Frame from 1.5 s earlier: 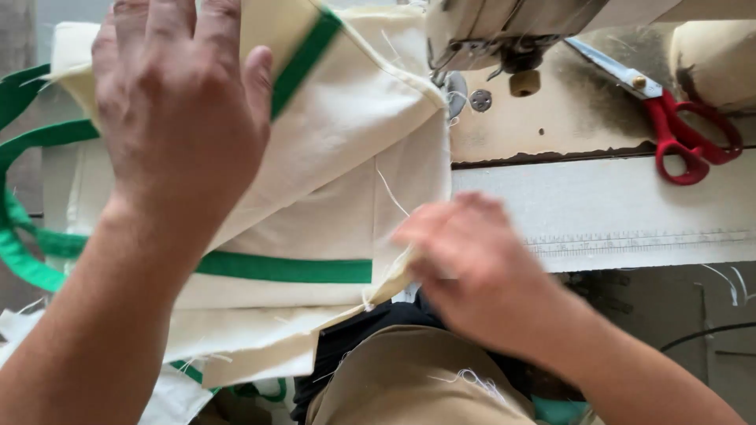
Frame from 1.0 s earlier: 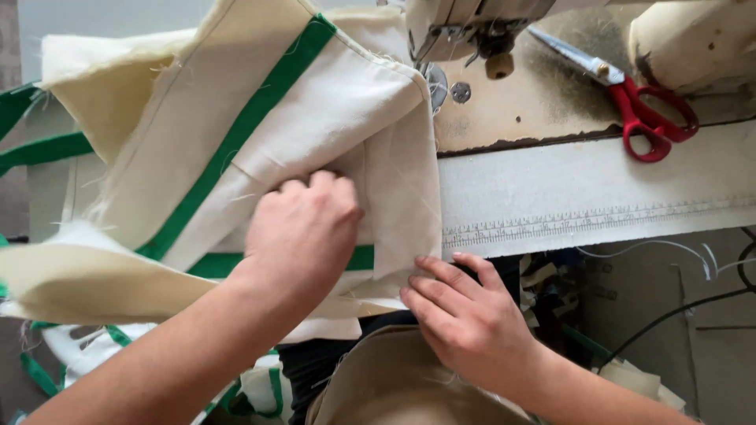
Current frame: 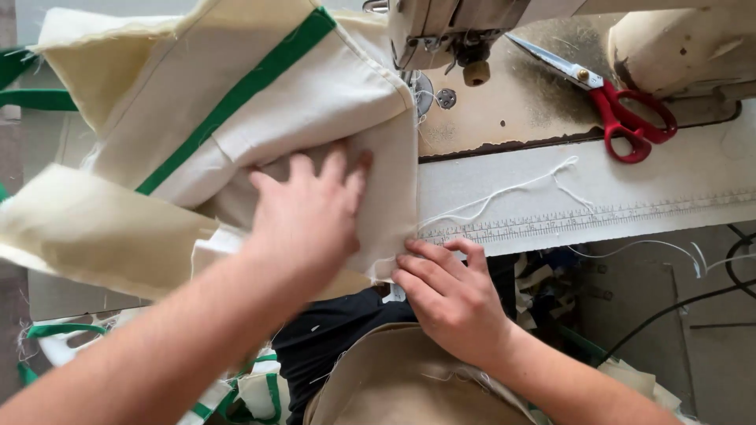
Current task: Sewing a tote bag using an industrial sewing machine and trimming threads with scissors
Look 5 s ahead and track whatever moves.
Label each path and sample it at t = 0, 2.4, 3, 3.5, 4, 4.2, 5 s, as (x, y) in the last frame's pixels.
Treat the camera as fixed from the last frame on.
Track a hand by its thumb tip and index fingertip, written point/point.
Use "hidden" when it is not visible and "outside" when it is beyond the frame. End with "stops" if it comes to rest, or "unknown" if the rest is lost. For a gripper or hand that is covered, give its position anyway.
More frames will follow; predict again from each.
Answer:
cream tote bag with green handles: (230, 153) (310, 180) (239, 164) (256, 146) (282, 154) (284, 151) (274, 156)
left hand: (363, 244)/(362, 156) (392, 205)/(383, 191) (400, 248)/(407, 176) (384, 160)/(381, 133) (400, 257)/(415, 251) (416, 265)/(427, 258) (435, 205)/(422, 182)

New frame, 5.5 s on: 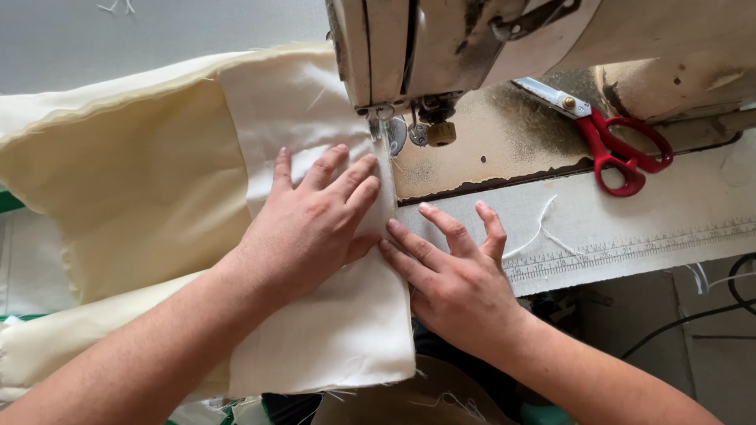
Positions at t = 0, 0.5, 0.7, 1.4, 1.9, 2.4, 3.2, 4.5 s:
cream tote bag with green handles: (213, 224) (186, 205) (172, 222) (125, 258) (186, 248) (191, 235) (198, 236) (197, 238)
left hand: (374, 238)/(371, 180) (356, 259)/(381, 198) (215, 181)/(214, 211) (122, 322)/(129, 329) (333, 286)/(282, 230) (335, 284)/(336, 222) (347, 273)/(316, 218) (374, 301)/(367, 219)
right hand: (400, 273)/(381, 246) (415, 234)/(377, 213) (391, 219)/(385, 191) (257, 344)/(286, 338) (373, 373)/(363, 369) (378, 342)/(366, 311) (392, 349)/(378, 347) (436, 285)/(449, 221)

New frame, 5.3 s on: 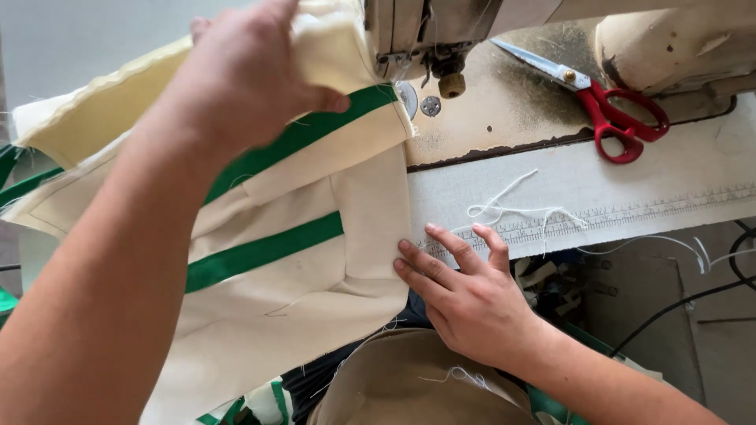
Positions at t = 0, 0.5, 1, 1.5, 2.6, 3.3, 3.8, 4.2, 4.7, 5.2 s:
cream tote bag with green handles: (230, 201) (225, 189) (236, 187) (253, 194) (248, 157) (239, 170) (237, 135) (211, 162) (200, 193) (211, 173)
left hand: (355, 110)/(300, 59) (356, 234)/(356, 228) (370, 240)/(390, 228) (323, 134)/(334, 127) (393, 220)/(395, 209) (368, 227)/(387, 196) (390, 224)/(383, 174) (337, 123)/(322, 129) (282, 327)/(286, 336) (334, 255)/(338, 231)
right hand: (426, 291)/(396, 265) (423, 292)/(404, 274) (421, 288)/(400, 267) (420, 289)/(399, 265) (427, 207)/(427, 184) (414, 218)/(391, 207) (402, 200)/(387, 175) (352, 282)/(348, 270) (376, 256)/(359, 241) (391, 262)/(388, 267)

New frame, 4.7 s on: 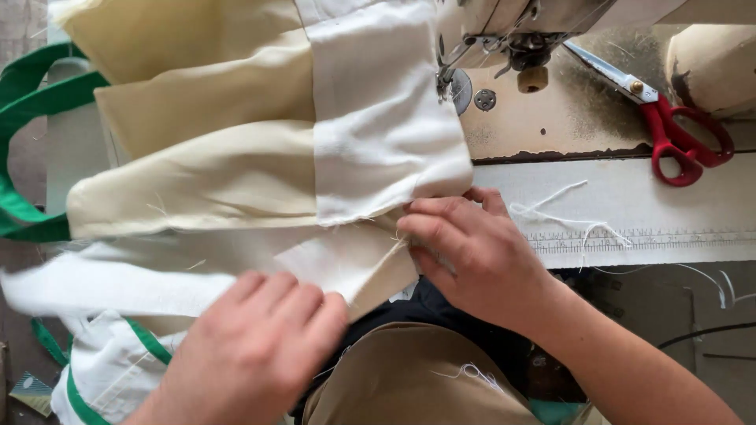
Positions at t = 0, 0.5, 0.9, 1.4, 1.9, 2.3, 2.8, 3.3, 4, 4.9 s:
cream tote bag with green handles: (254, 153) (271, 134) (290, 151) (290, 156) (286, 147) (275, 139) (284, 141) (283, 142) (286, 125) (286, 128)
left hand: (325, 304)/(325, 314) (388, 238)/(391, 213) (434, 210)/(442, 203) (412, 97)/(420, 67) (412, 139)/(424, 120) (361, 120)/(417, 78) (414, 174)/(454, 138) (419, 186)/(452, 153) (423, 177)/(441, 145) (428, 194)/(434, 180)
right hand: (420, 244)/(407, 227) (440, 253)/(435, 258) (447, 262)/(442, 263) (440, 217)/(450, 203) (442, 226)/(435, 185) (435, 227)/(433, 179) (441, 227)/(440, 193) (440, 229)/(440, 193) (437, 209)/(443, 184) (447, 222)/(450, 208)

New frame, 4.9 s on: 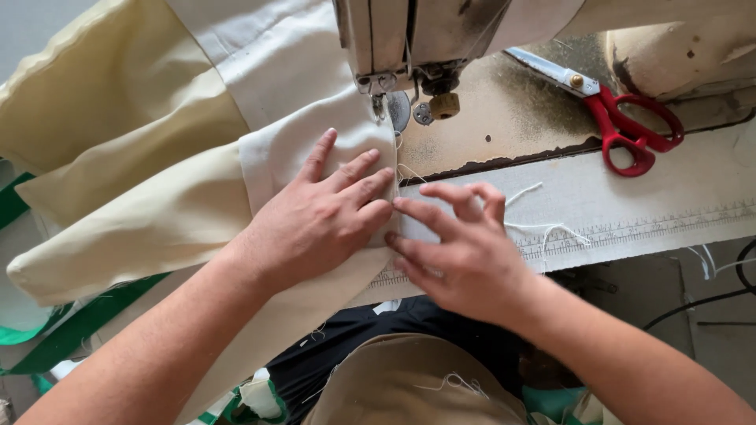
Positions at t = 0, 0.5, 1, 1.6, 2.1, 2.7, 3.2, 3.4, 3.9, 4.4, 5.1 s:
cream tote bag with green handles: (207, 183) (208, 179) (202, 170) (203, 171) (200, 167) (203, 159) (200, 167) (201, 166) (202, 164) (207, 160) (198, 155)
left hand: (373, 223)/(378, 208) (379, 191)/(373, 136) (382, 199)/(367, 128) (380, 200)/(363, 128) (376, 210)/(363, 114) (382, 194)/(383, 161) (361, 187)/(372, 183) (370, 185)/(375, 190) (374, 203)/(385, 195) (362, 200)/(382, 191) (363, 176)/(384, 155)
right hand: (393, 251)/(394, 237) (389, 162)/(389, 134) (392, 160)/(387, 117) (390, 156)/(385, 115) (392, 153)/(388, 113) (415, 207)/(404, 200) (396, 244)/(383, 223) (398, 245)/(382, 224) (416, 185)/(404, 182) (420, 141)/(387, 115) (387, 218)/(384, 202)

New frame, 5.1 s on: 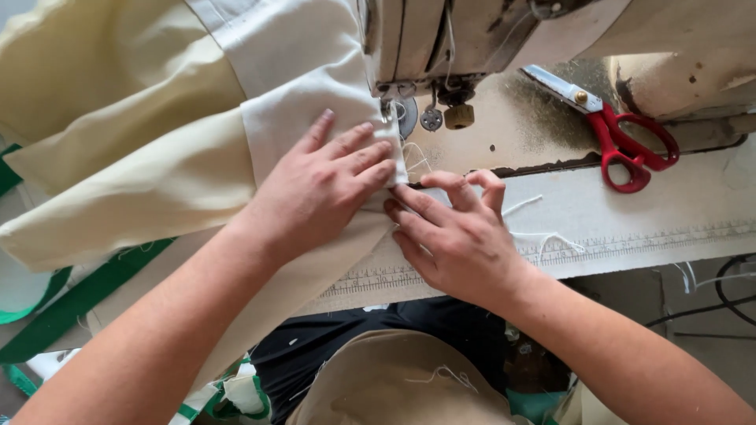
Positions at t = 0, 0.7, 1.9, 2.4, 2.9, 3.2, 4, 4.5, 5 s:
cream tote bag with green handles: (207, 153) (207, 151) (209, 141) (209, 149) (208, 151) (208, 152) (207, 137) (203, 135) (204, 131)
left hand: (370, 183)/(392, 163) (367, 194)/(394, 167) (368, 183)/(394, 152) (375, 176)/(391, 170) (383, 185)/(390, 175) (384, 193)/(381, 186) (375, 140)/(380, 141) (381, 155)/(380, 155) (383, 159)/(382, 151)
right hand: (393, 226)/(390, 210) (393, 244)/(393, 226) (411, 156)/(401, 114) (402, 211)/(397, 193) (400, 224)/(396, 195) (396, 227)/(394, 198) (393, 206)/(391, 175) (410, 169)/(393, 146) (401, 170)/(389, 149)

